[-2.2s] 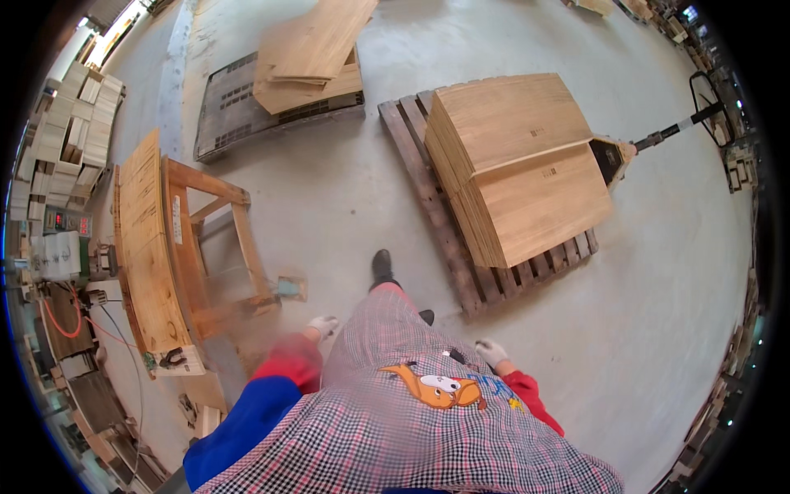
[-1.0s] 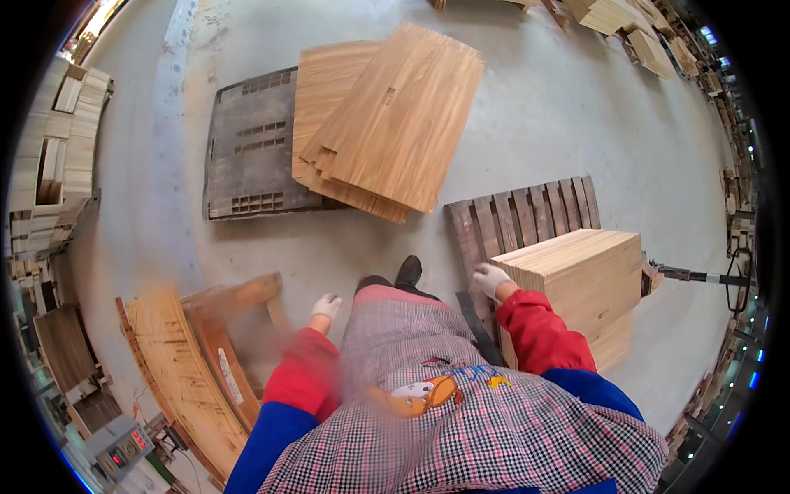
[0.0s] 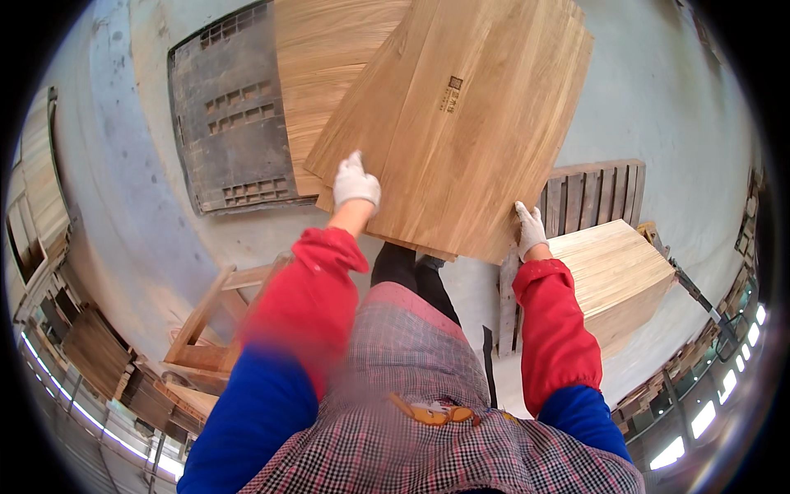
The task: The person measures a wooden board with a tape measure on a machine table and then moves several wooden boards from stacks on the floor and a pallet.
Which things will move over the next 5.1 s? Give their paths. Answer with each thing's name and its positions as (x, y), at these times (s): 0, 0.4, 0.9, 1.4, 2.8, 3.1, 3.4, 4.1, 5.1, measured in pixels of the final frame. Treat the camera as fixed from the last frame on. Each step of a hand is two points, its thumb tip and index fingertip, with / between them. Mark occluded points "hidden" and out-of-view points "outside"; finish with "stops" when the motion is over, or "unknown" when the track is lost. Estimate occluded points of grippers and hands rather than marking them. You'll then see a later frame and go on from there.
bundle of stamped wooden boards: (475, 130) (466, 125) (465, 162) (407, 181) (410, 211) (407, 222) (415, 216) (405, 192) (458, 242)
left hand: (364, 175)/(356, 155) (373, 189)/(366, 165) (369, 239)/(345, 230) (277, 217)/(274, 219) (273, 240)/(266, 240) (334, 275)/(344, 272) (302, 269)/(302, 272) (259, 217)/(270, 219) (227, 231)/(230, 205)
right hand: (518, 203)/(519, 201) (513, 197)/(514, 197) (506, 229)/(508, 232) (432, 239)/(435, 222) (534, 226)/(539, 217) (511, 256)/(515, 257) (525, 233)/(539, 228) (522, 177)/(530, 167) (595, 208)/(588, 183)

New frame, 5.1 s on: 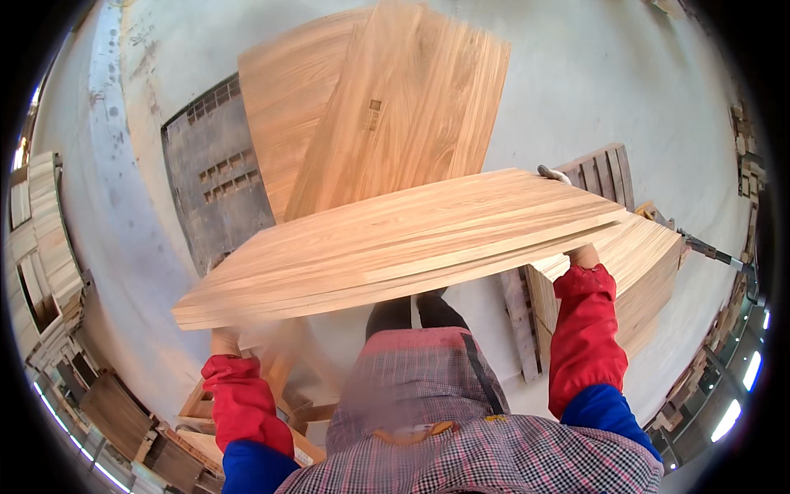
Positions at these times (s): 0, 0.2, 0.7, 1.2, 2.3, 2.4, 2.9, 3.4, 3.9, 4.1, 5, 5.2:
bundle of stamped wooden boards: (401, 245) (384, 247) (350, 218) (375, 229) (495, 424) (504, 435) (547, 450) (589, 429) (609, 390) (618, 363) (622, 349) (621, 348)
left hand: (218, 277)/(221, 256) (217, 267)/(219, 250) (239, 261)/(222, 238) (223, 256)/(214, 241) (331, 359)/(311, 339) (363, 381)/(337, 357) (486, 410)/(466, 393) (550, 410)/(531, 397) (546, 392)/(530, 386) (541, 383)/(525, 381) (553, 373)/(545, 369) (555, 371)/(545, 368)
right hand: (558, 189)/(546, 168) (555, 193)/(549, 169) (550, 177)/(552, 155) (547, 186)/(542, 171) (563, 406)/(550, 402) (554, 418)/(541, 414) (570, 445)/(558, 443) (611, 415)/(603, 412) (640, 357)/(634, 355) (654, 324)/(648, 321) (654, 306)/(650, 300) (656, 304)/(652, 299)

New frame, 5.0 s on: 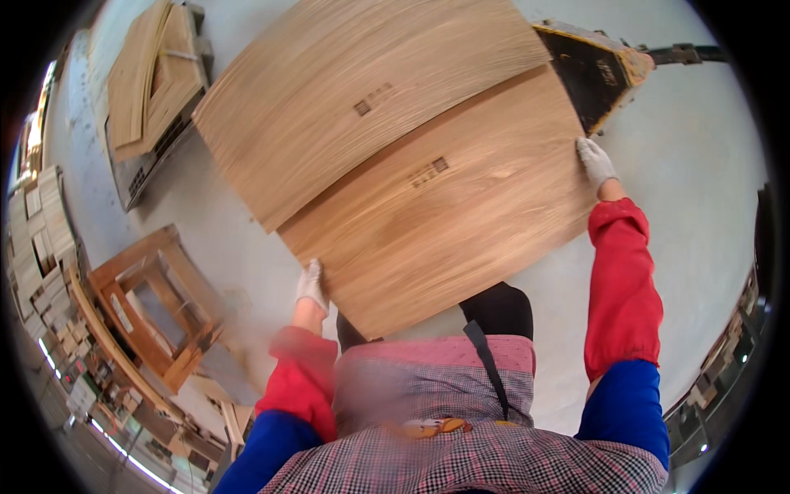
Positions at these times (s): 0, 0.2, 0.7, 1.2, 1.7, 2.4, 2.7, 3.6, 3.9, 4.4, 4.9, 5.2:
bundle of stamped wooden boards: (451, 207) (451, 208) (446, 209) (446, 207) (434, 216) stops
bundle of stamped wooden boards: (131, 77) (131, 77) (131, 77) (131, 77) (131, 77) (131, 77) (131, 77) (131, 77) (131, 77) (131, 77) (149, 74) (145, 77)
left hand: (315, 258)/(318, 257) (319, 256)/(320, 255) (318, 258)/(318, 255) (317, 258)/(319, 257) (311, 243)/(299, 234) (240, 335)/(244, 333) (224, 333)/(224, 324) (161, 265)/(164, 259) (163, 247)/(169, 243) (156, 201)/(161, 199) (154, 163)/(161, 175) (154, 159)/(162, 172)
right hand: (578, 139)/(577, 139) (586, 138)/(583, 138) (581, 129)/(575, 128) (577, 123)/(573, 121) (482, 330)/(501, 303) (388, 390)/(398, 374) (354, 415)/(361, 405) (233, 291)/(246, 280) (203, 195)/(217, 186) (153, 92)/(165, 83) (177, 13)/outside outside

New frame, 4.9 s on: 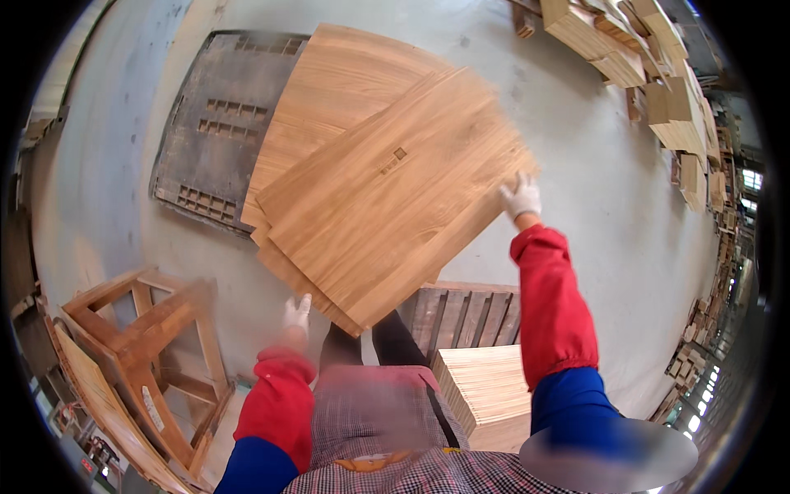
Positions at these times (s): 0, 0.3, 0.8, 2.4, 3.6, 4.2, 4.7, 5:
bundle of stamped wooden boards: (405, 198) (400, 199) (388, 218) (364, 242) (382, 337) (363, 430) (345, 487) outside
left hand: (307, 297)/(291, 295) (309, 289)/(295, 294) (271, 284)/(267, 291) (224, 220)/(221, 203) (232, 249)/(233, 249) (370, 348)/(363, 319) (401, 471)/(401, 452) (413, 477)/(412, 459)
right hand: (501, 187)/(520, 170) (512, 147)/(528, 134) (504, 201)/(516, 195) (532, 260)/(541, 240) (515, 378)/(501, 385) outside/(384, 490) outside outside

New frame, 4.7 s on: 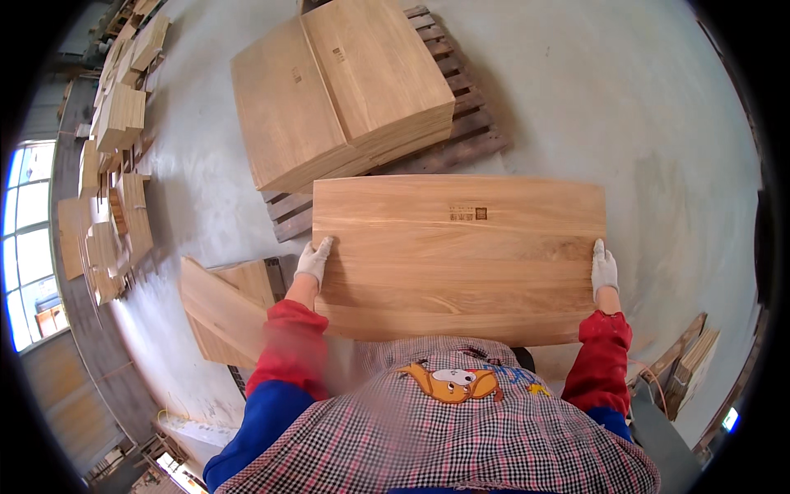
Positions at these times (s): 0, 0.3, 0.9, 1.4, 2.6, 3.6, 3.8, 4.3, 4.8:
bundle of stamped wooden boards: (459, 259) (486, 205) (469, 102) (419, 75) (376, 58) (378, 61) (373, 59) (375, 54) (380, 60)
left hand: (328, 239)/(325, 239) (352, 204)/(344, 210) (359, 186)/(358, 197) (397, 199)/(408, 211) (415, 165)/(418, 172) (404, 154)/(420, 158) (395, 149)/(399, 173) (353, 116)/(338, 122) (347, 130)/(329, 136)
right hand: (601, 240)/(593, 252) (615, 177)/(610, 190) (547, 14)/(557, 31) outside outside (346, 1)/outside outside (438, 55)/(437, 62) (440, 59)/(439, 67)

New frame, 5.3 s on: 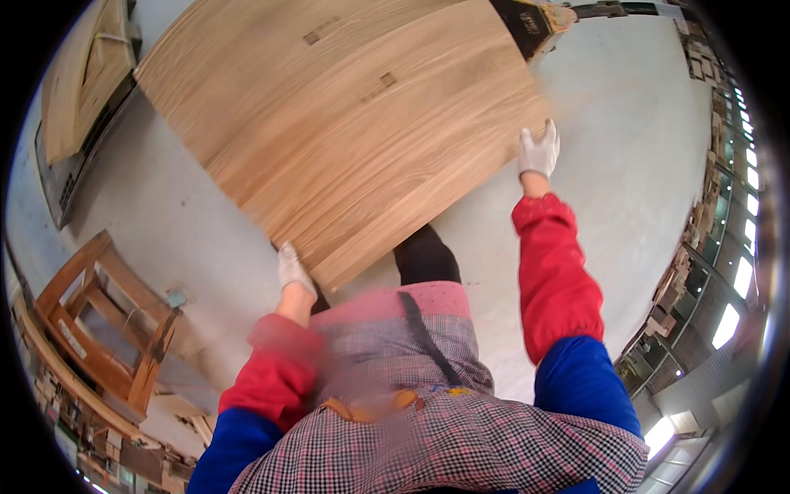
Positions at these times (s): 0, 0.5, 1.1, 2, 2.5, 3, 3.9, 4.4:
bundle of stamped wooden boards: (393, 146) (402, 130) (443, 127) (425, 129) (389, 140) (380, 155) (397, 117) (397, 117)
left hand: (285, 242)/(292, 239) (278, 248)/(285, 249) (274, 120)/(252, 95) (356, 59)/(349, 36) (338, 187)/(339, 164) (211, 344)/(209, 338) (146, 295)/(149, 286) (84, 206)/(87, 201)
right hand: (526, 129)/(552, 121) (533, 98)/(534, 94) (506, 158)/(512, 159) (480, 160)/(484, 159) (435, 220)/(435, 215) (396, 228)/(394, 229) (270, 222)/(284, 219) (144, 131)/(157, 130)

